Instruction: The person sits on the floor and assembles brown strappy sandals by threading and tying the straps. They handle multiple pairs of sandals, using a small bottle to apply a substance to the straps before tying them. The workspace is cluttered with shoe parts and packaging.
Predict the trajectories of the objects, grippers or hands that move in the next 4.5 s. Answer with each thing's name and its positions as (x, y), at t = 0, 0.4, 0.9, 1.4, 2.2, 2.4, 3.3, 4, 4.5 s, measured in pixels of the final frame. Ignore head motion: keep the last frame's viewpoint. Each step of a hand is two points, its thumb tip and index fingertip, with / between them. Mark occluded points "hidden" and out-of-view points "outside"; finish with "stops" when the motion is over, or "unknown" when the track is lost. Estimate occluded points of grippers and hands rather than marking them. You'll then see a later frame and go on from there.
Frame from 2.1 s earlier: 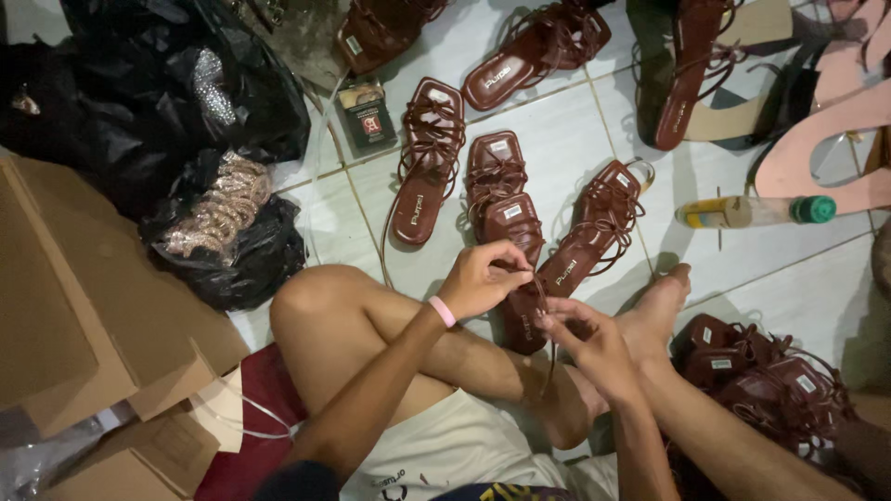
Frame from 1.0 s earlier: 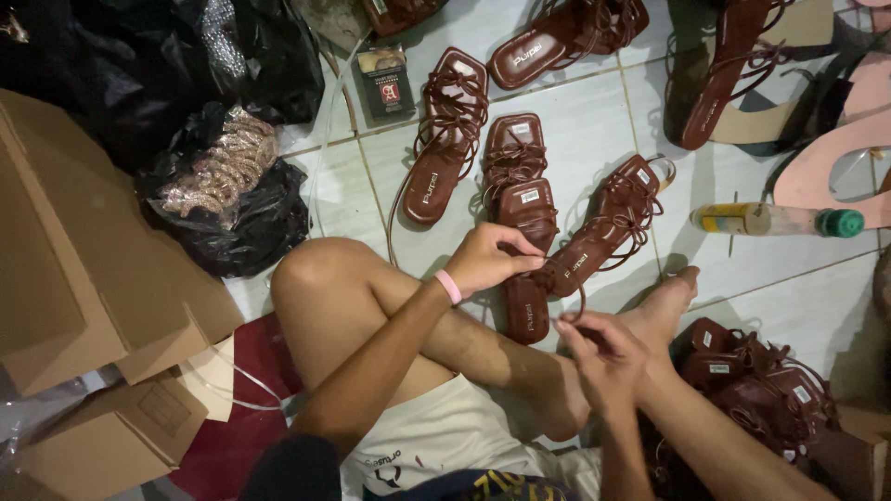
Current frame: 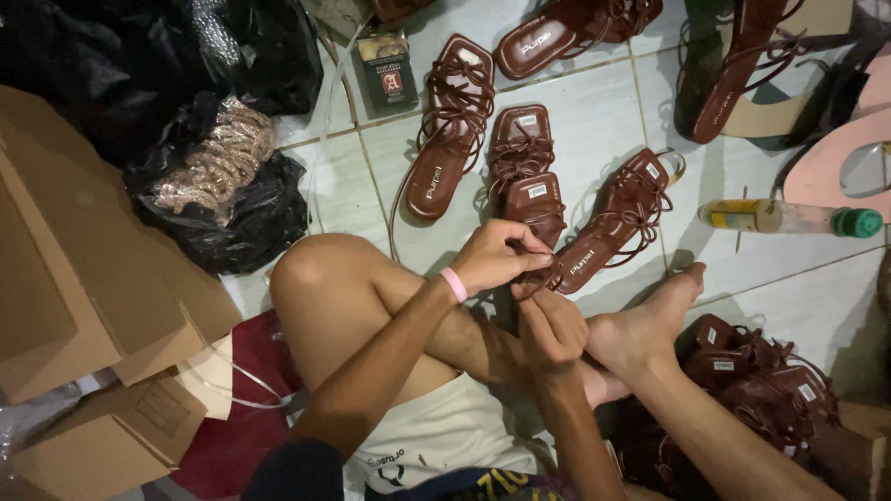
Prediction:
thin brown strap: (555, 277) (555, 272) (551, 277) (536, 276) (600, 254) (595, 246) (661, 258) (677, 195) (686, 159)
left hand: (548, 259)/(546, 256) (547, 257)/(541, 255) (546, 258)/(543, 256) (538, 256)/(533, 256) (545, 271)/(547, 250) (545, 273)/(547, 261) (497, 180)/(502, 171) (543, 154)/(537, 129) (619, 174)/(623, 113)
right hand: (526, 295)/(525, 293) (531, 293)/(533, 290) (526, 291)/(526, 284) (516, 290)/(520, 278) (607, 295)/(622, 281) (603, 295)/(617, 277) (705, 292)/(716, 278) (861, 369)/(887, 332) (692, 183)/(684, 169)

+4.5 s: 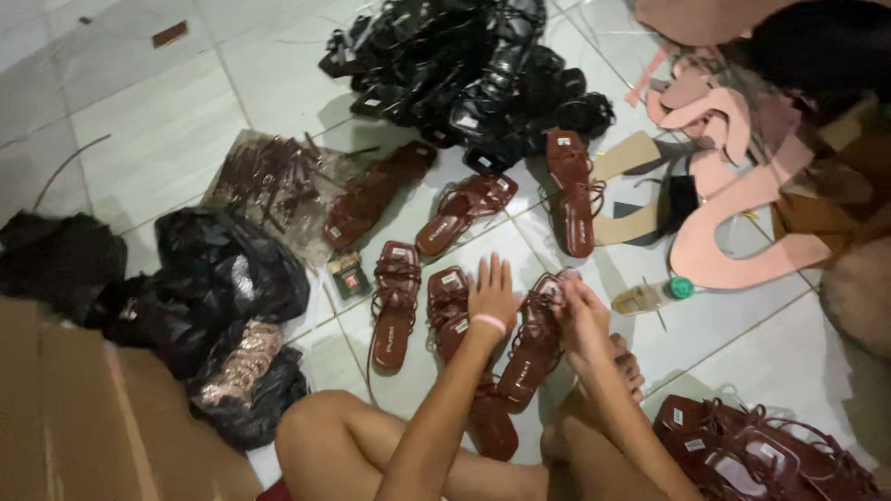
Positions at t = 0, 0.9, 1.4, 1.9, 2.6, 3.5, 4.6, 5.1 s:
thin brown strap: (561, 276) (521, 243) (519, 286) (504, 287) (519, 254) (469, 320) (496, 311) (529, 319)
left hand: (525, 300)/(506, 260) (511, 345)/(501, 335) (506, 286)/(506, 272) (479, 274)/(458, 246) (457, 304)/(416, 284) (406, 285)/(418, 276) (434, 277)/(439, 268) (494, 269)/(498, 266)
right hand: (570, 290)/(567, 283) (541, 284)/(537, 273) (534, 300)/(523, 287) (526, 312)/(520, 304) (521, 322)/(513, 316) (530, 355)/(521, 350) (548, 359)/(537, 352) (570, 371)/(562, 364)

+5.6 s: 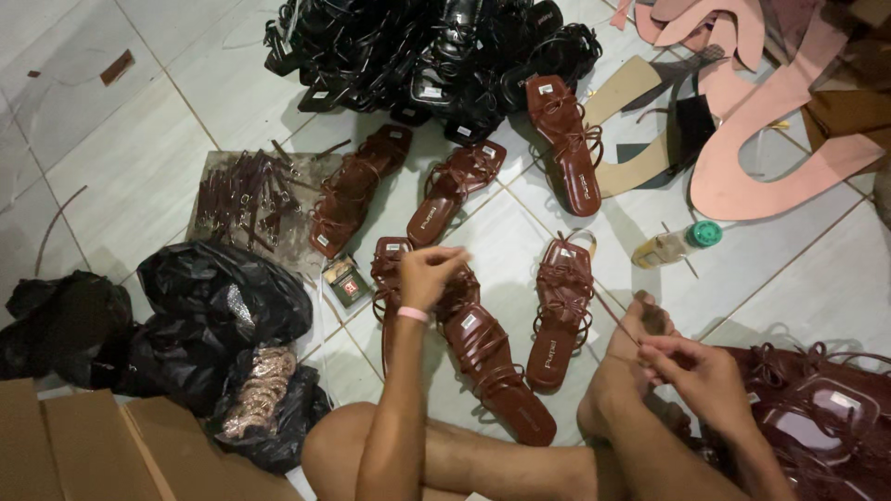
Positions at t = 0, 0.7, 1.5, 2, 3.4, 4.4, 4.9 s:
thin brown strap: (604, 303) (579, 308) (507, 277) (508, 279) (505, 400) (491, 373) (511, 389)
left hand: (463, 253)/(460, 248) (519, 288)/(513, 283) (466, 333)/(473, 323) (435, 332)/(436, 328) (475, 381)/(471, 369) (473, 367)/(473, 362) (474, 359)/(472, 358)
right hand: (653, 353)/(646, 342) (648, 346)/(647, 334) (534, 336)/(544, 280) (516, 294)/(515, 296) (493, 356)/(484, 354) (510, 378)/(504, 362) (528, 443)/(531, 430)

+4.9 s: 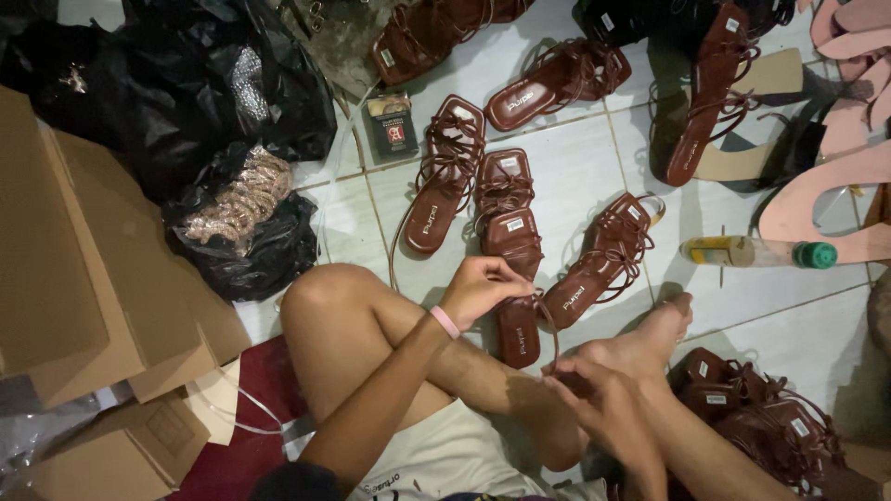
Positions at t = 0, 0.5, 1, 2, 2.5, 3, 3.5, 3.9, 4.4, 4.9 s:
thin brown strap: (554, 331) (545, 309) (535, 302) (542, 307) (542, 304) (529, 299) (527, 295) (538, 296) (546, 334) (545, 333)
right hand: (553, 385)/(554, 374) (533, 330)/(537, 326) (512, 328)/(514, 319) (520, 309)/(525, 302) (519, 311)/(526, 295) (516, 315)/(520, 311) (523, 307)/(535, 297) (542, 306)/(543, 298) (581, 375)/(573, 372) (586, 403)/(578, 397)

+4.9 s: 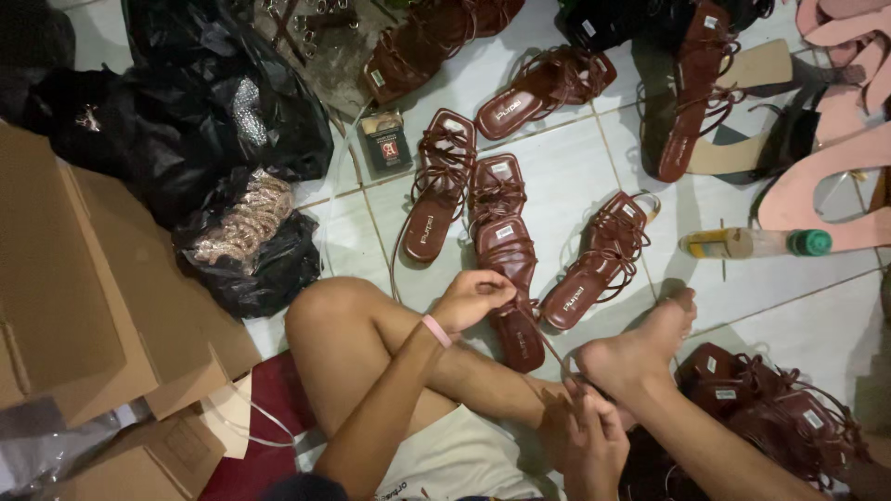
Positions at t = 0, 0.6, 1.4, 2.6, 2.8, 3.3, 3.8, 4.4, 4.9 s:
thin brown strap: (544, 338) (552, 345) (559, 341) (582, 363) (582, 357) (577, 347) (558, 349) (554, 358) (563, 354)
brown strappy sandal: (511, 291) (511, 291) (511, 291) (521, 319) (525, 323) (528, 318) stops
left hand: (513, 293)/(515, 291) (516, 315)/(496, 269) (513, 308)/(517, 294) (539, 342)/(543, 323) (540, 344)/(544, 326) (533, 336)/(538, 321) (537, 345)/(535, 318) (528, 339)/(530, 328) (534, 346)/(533, 324)
right hand: (591, 407)/(583, 401) (590, 386)/(580, 383) (550, 332)/(536, 318) (526, 370)/(542, 344) (526, 378)/(539, 357) (530, 358)/(548, 328) (601, 346)/(617, 323) (578, 342)/(576, 323) (610, 352)/(606, 343)

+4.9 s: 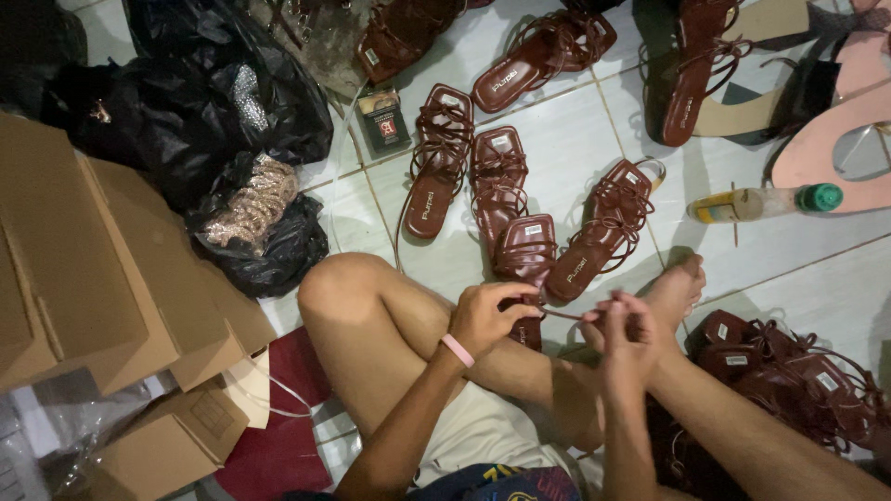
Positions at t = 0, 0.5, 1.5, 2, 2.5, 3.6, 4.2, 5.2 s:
thin brown strap: (565, 316) (557, 341) (533, 307) (531, 299) (517, 292) (534, 316) (530, 305) (530, 301)
left hand: (534, 307)/(533, 287) (533, 310)/(534, 297) (525, 311)/(525, 297) (520, 308)/(526, 281) (493, 289)/(496, 279) (518, 324)/(538, 321) (511, 313)/(518, 304) (520, 300)/(520, 286)
right hand: (614, 312)/(611, 304) (607, 355)/(599, 349) (551, 319)/(545, 308) (537, 311)/(543, 284) (528, 310)/(532, 286) (537, 318)/(535, 287) (536, 314)/(537, 291) (544, 310)/(538, 294)

